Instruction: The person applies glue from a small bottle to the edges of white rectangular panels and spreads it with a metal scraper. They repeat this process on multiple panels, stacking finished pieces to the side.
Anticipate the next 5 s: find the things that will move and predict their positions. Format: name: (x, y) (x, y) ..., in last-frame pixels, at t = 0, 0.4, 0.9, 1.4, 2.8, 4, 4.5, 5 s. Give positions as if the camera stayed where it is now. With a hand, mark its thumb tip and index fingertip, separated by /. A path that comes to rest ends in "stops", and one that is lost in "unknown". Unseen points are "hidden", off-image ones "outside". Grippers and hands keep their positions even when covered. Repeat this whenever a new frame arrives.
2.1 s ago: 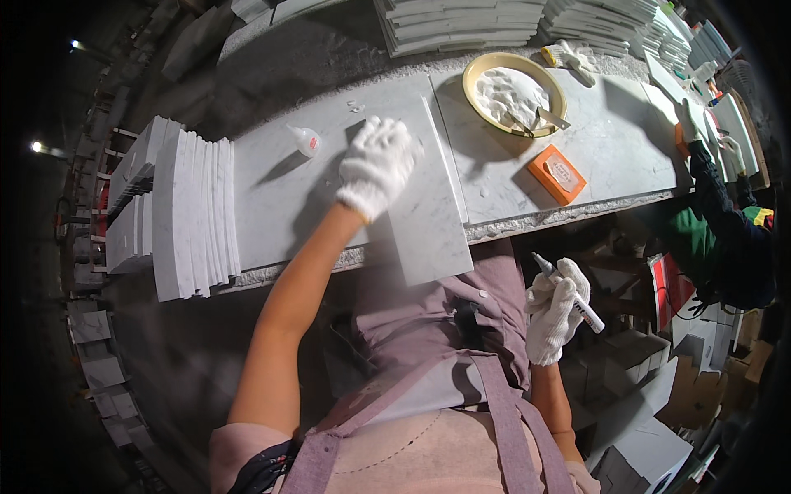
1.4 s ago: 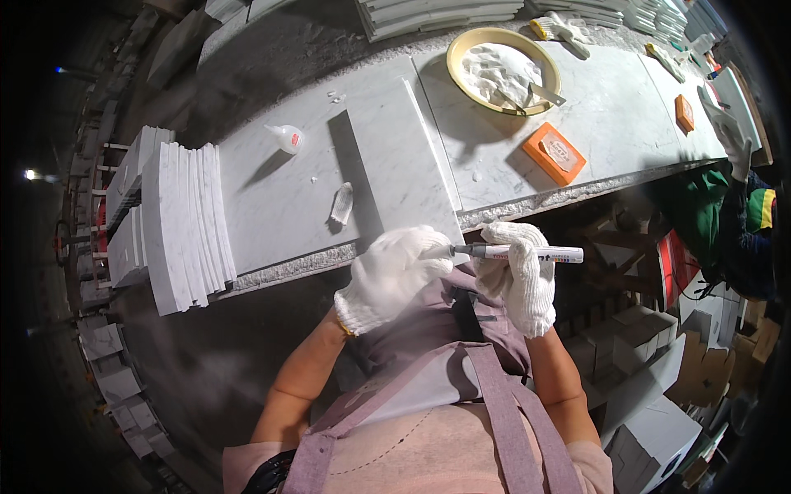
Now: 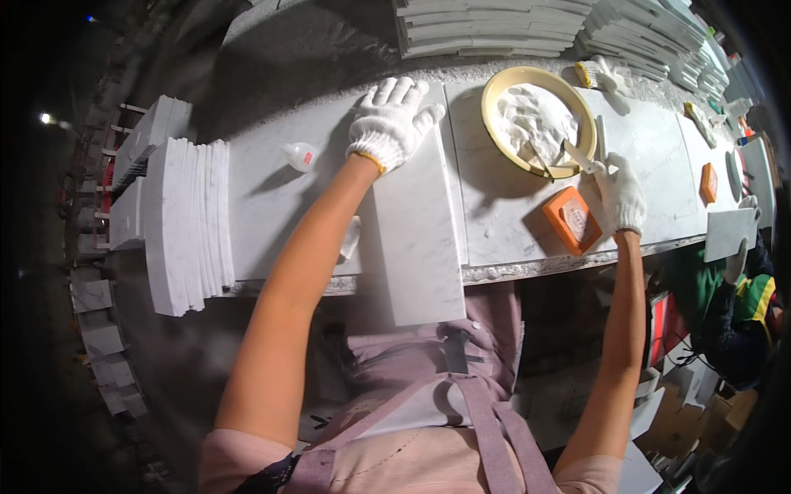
metal scraper blade: (540, 161) (540, 161) (551, 152) (427, 136) (405, 180) (412, 141) (504, 313) (547, 312)
left hand: (436, 111)/(420, 85) (409, 84)/(395, 75) (430, 231)/(424, 194) (406, 266)/(414, 250) (404, 266)/(408, 251) (402, 267)/(404, 247) (402, 233)/(406, 208) (446, 293)/(460, 241)
right hand: (598, 166)/(611, 161) (626, 163)/(632, 159) (566, 155)/(564, 151) (449, 148)/(444, 127) (445, 179)/(416, 166) (446, 155)/(422, 135) (526, 328)/(513, 294) (545, 336)/(532, 332)

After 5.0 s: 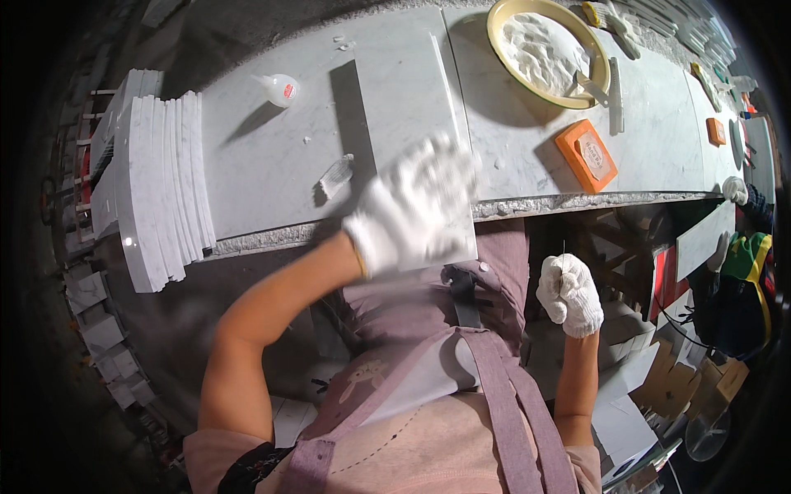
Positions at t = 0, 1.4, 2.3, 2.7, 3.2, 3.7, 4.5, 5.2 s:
metal scraper blade: (565, 253) hidden (506, 232) (468, 209) (465, 198) (461, 198) (472, 227) (553, 232)
white rectangular marble panel: (410, 146) (411, 155) (293, 165) (102, 222) (124, 212) (130, 204) (129, 200) (112, 197)
left hand: (450, 233)/(464, 175) (391, 200)/(375, 201) (277, 218)/(291, 186) (95, 254)/(110, 239) (113, 238)/(123, 230) (117, 228)/(123, 228) (144, 195)/(119, 177) (441, 74)/(432, 31)
right hand: (562, 281)/(546, 275) (450, 289)/(450, 280) (504, 254)/(507, 224) (474, 230)/(467, 215) (470, 219)/(468, 195) (468, 223)/(462, 211) (479, 247)/(473, 232) (547, 250)/(540, 237)

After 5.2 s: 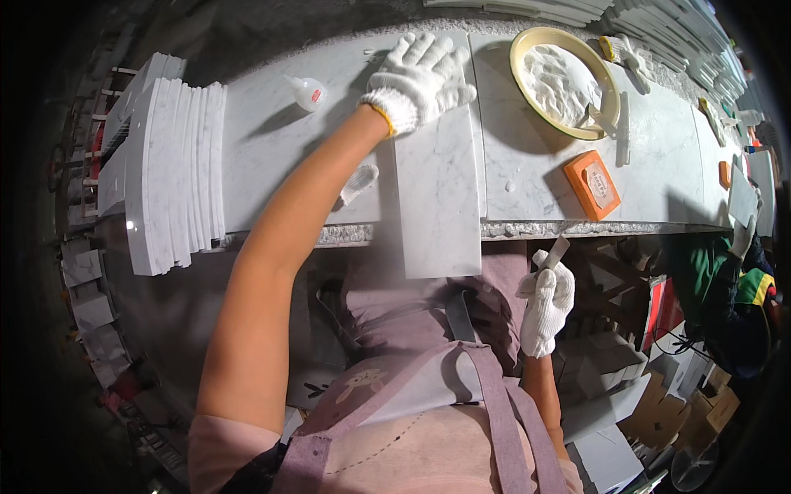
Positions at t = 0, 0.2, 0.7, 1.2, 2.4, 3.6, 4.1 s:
metal scraper blade: (555, 256) (564, 256) (560, 228) (570, 126) (560, 109) (482, 171) (516, 206)
white rectangular marble panel: (438, 173) (438, 173) (435, 146) (437, 106) (430, 120) stops
small glue bottle with red label: (308, 94) (308, 94) (308, 94) (308, 94) (308, 94) (337, 131) (377, 163)
left hand: (462, 97)/(457, 54) (473, 160)/(479, 104) (473, 256)/(486, 241) (464, 234)/(475, 209) (378, 185)/(375, 164) (352, 135)/(334, 124) (399, 174)/(382, 161)
right hand: (548, 272)/(542, 260) (558, 272)/(551, 261) (549, 244)/(547, 235) (584, 153)/(588, 133) (576, 120)/(573, 114) (502, 191)/(507, 170) (521, 215)/(514, 213)

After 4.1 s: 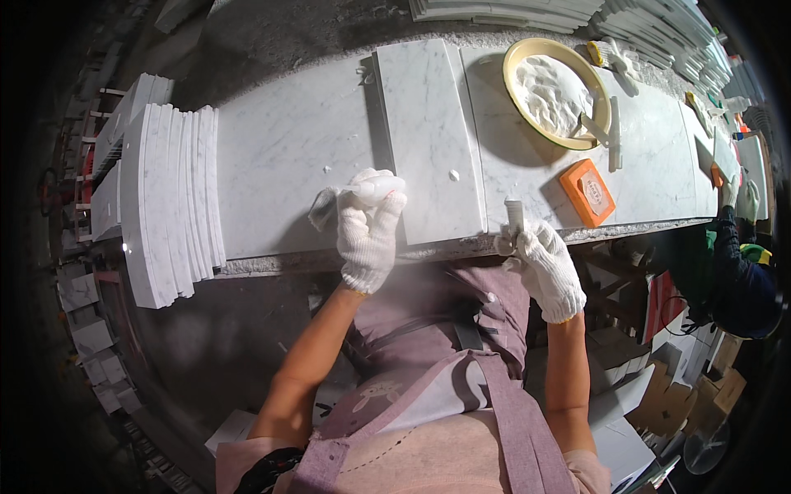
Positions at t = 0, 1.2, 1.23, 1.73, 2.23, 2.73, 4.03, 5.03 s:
metal scraper blade: (515, 220) (453, 160) (452, 159) (521, 185) (518, 181) (515, 181) (514, 181) (546, 220)
small glue bottle with red label: (377, 186) (378, 187) (378, 185) (384, 176) (406, 173) (413, 174) (415, 173) (314, 126)
left hand: (399, 195)/(381, 183) (399, 196)/(377, 177) (398, 195)/(376, 177) (391, 187)/(371, 159) (393, 189)/(399, 154) (390, 185)/(403, 156) (388, 182)/(407, 156) (327, 129)/(307, 127)
right hand: (520, 229)/(513, 227) (478, 167)/(460, 154) (480, 169)/(463, 153) (534, 205)/(535, 181) (532, 202)/(531, 182) (530, 202)/(529, 183) (530, 202)/(529, 183) (537, 245)/(530, 227)

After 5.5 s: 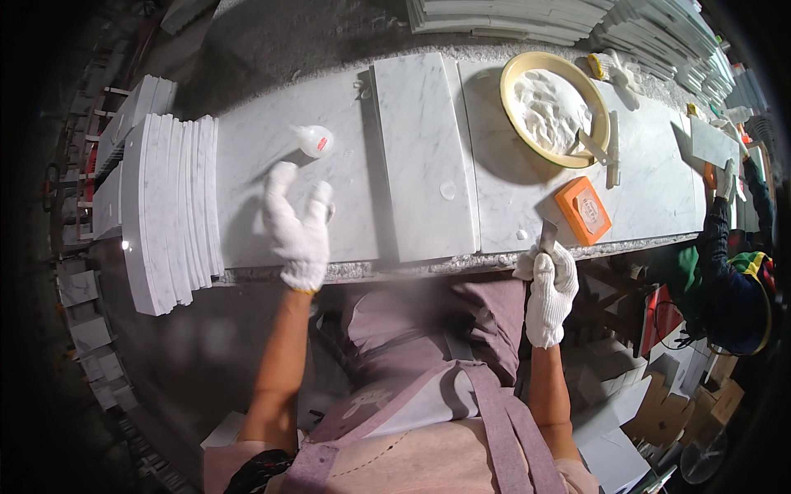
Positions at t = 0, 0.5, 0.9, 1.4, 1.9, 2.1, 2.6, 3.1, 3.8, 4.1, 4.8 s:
metal scraper blade: (546, 240) (509, 209) (503, 206) (503, 200) (502, 197) hidden hidden hidden (542, 192) (538, 181) (444, 173)
left hand: (332, 189)/(299, 167) (438, 231)/(418, 184) (439, 218)/(438, 161) (441, 183)/(428, 143) (448, 223)/(439, 176) (450, 219)/(446, 175) (449, 211)/(445, 162) (452, 231)/(443, 172) (454, 228)/(447, 167) (459, 222)/(454, 165) (430, 259)/(435, 247)
right hand: (539, 256)/(538, 245) (520, 217)/(526, 206) (513, 215)/(514, 205) (514, 217)/(519, 202) (514, 216)/(519, 201) (514, 217)/(519, 202) (516, 213)/(521, 199) (517, 214)/(522, 201) (539, 213)/(542, 195) (538, 211)/(540, 189) (480, 191)/(463, 169)

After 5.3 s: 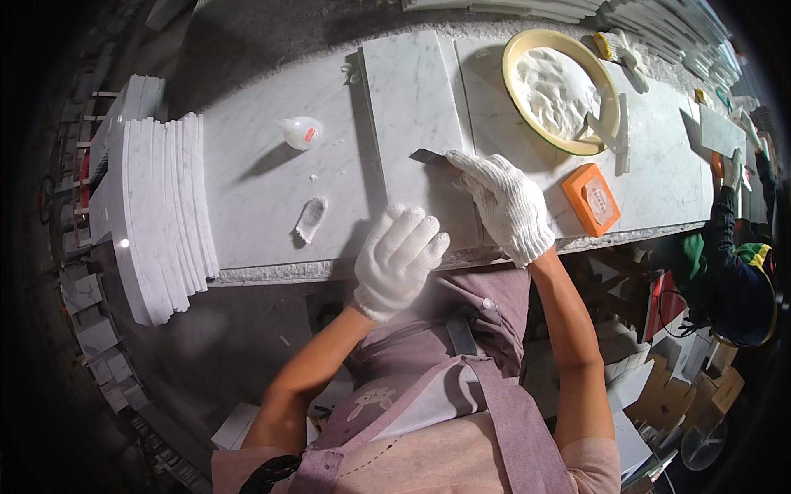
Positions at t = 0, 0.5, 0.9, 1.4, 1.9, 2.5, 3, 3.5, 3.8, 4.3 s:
metal scraper blade: (436, 159) (431, 185) (437, 167) (463, 198) (536, 246) (560, 133) (547, 117) (518, 178) (482, 197) (503, 188)
left hand: (428, 253)/(432, 244) (427, 238)/(432, 240) (430, 251)/(428, 245) (432, 253)/(427, 240) (467, 254)/(459, 219) (424, 240)/(428, 219) stops
right hand: (480, 181)/(456, 156) (478, 199)/(449, 175) (481, 171)/(454, 152) (501, 213)/(480, 190) (544, 272)/(542, 239) (576, 153)/(573, 140) (569, 133)/(560, 125) (543, 198)/(537, 181) (500, 218)/(499, 195) (508, 221)/(506, 201)

